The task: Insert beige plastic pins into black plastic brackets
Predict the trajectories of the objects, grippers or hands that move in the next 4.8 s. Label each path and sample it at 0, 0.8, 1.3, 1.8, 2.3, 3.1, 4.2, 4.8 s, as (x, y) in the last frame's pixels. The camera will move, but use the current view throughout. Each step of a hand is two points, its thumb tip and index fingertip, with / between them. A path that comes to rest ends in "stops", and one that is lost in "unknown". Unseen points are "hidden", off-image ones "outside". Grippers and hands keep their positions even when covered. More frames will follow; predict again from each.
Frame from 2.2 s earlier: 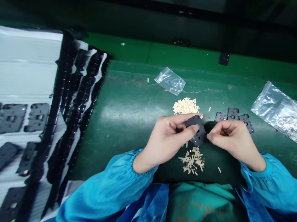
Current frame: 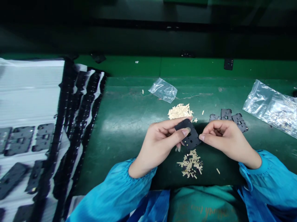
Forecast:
black plastic bracket: (188, 134) (188, 134) (188, 130) (189, 130) (189, 131) (192, 128) (219, 54) (210, 96)
left hand: (189, 131)/(192, 119) (189, 130)/(192, 119) (193, 131)/(190, 132) (193, 130)/(191, 132) (192, 131)/(191, 130) (194, 127)/(190, 130) (178, 129)/(180, 125) (192, 165)/(196, 156)
right hand: (196, 141)/(203, 141) (198, 144)/(203, 133) (199, 136)/(202, 135) (200, 132)/(204, 135) (199, 134)/(204, 136) (199, 133)/(199, 141) (220, 58)/(223, 56) (197, 149)/(199, 149)

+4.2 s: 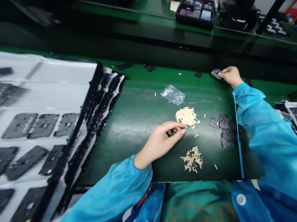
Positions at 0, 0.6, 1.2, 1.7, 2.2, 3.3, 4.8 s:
black plastic bracket: (217, 74) (209, 105) stops
small beige plastic pin: hidden hidden hidden hidden (199, 148) (199, 132) (197, 136)
left hand: (184, 129)/(185, 126) (193, 162)/(196, 155) (193, 162)/(196, 155) (193, 161)/(196, 156) (194, 157)/(194, 151) (196, 135)/(200, 133) (191, 134)/(194, 138)
right hand: (217, 77)/(220, 76) (197, 148)/(199, 149) (200, 144)/(202, 147) (200, 146)/(201, 148) (203, 145)/(204, 149) (201, 135)/(199, 139) (200, 136)/(199, 140)

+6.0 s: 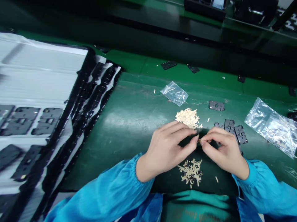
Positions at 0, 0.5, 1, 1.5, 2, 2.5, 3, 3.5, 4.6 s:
black plastic bracket: (193, 68) (193, 68) (193, 68) (193, 68) (193, 68) (193, 68) (193, 68) hidden (211, 134)
small beige plastic pin: (199, 141) (199, 142) (203, 137) (200, 140) (201, 141) (206, 139) hidden hidden hidden
left hand: (196, 138)/(198, 136) (198, 141)/(200, 144) (200, 141)/(201, 138) (196, 139)/(202, 140) (198, 140)/(201, 142) (202, 140)/(205, 144) (202, 86)/(199, 86) unknown
right hand: (204, 141)/(201, 145) (202, 142)/(201, 147) (204, 135)/(203, 139) (205, 139)/(204, 134) (205, 140)/(205, 143) (206, 139)/(209, 137) (225, 131)/(227, 135) (227, 125)/(226, 124) (214, 130)/(216, 119)

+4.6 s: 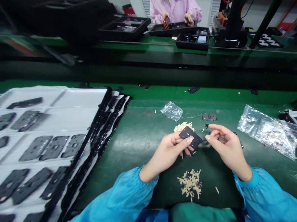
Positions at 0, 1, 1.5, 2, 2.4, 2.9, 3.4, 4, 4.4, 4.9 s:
left hand: (194, 139)/(193, 143) (193, 143)/(194, 132) (193, 143)/(194, 133) (193, 144)/(194, 134) (193, 144)/(195, 134) (194, 146)/(197, 136) (193, 144)/(196, 135) stops
right hand: (205, 138)/(207, 128) (204, 144)/(205, 150) (204, 145)/(205, 151) (204, 146)/(205, 151) (205, 150)/(203, 150) stops

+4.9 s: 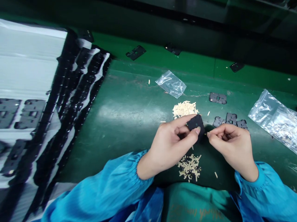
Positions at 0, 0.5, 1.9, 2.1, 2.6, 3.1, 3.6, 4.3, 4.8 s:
left hand: (197, 130)/(201, 119) (197, 130)/(201, 123) (198, 131)/(203, 125) (198, 132)/(203, 127) (199, 133)/(203, 121) (199, 134)/(201, 119) (199, 131)/(200, 120) (201, 139)/(204, 137) (199, 137)/(202, 139)

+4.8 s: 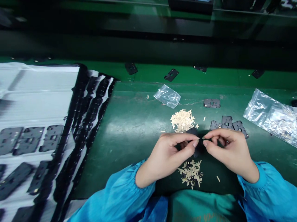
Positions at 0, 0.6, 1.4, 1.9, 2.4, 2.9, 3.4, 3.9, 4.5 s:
left hand: (195, 142)/(199, 144) (197, 144)/(201, 145) (195, 142)/(197, 123) (192, 139)/(195, 122) (193, 140)/(196, 122) (193, 139)/(197, 121) (194, 139)/(197, 122) (194, 139)/(197, 122) (193, 138)/(195, 121)
right hand: (206, 142)/(204, 140) (206, 142)/(204, 143) (209, 139)/(208, 142) (207, 146)/(206, 149) (206, 147)/(206, 150) (203, 146)/(206, 148) (204, 145)/(206, 147) (204, 146)/(207, 148) (203, 139)/(206, 143)

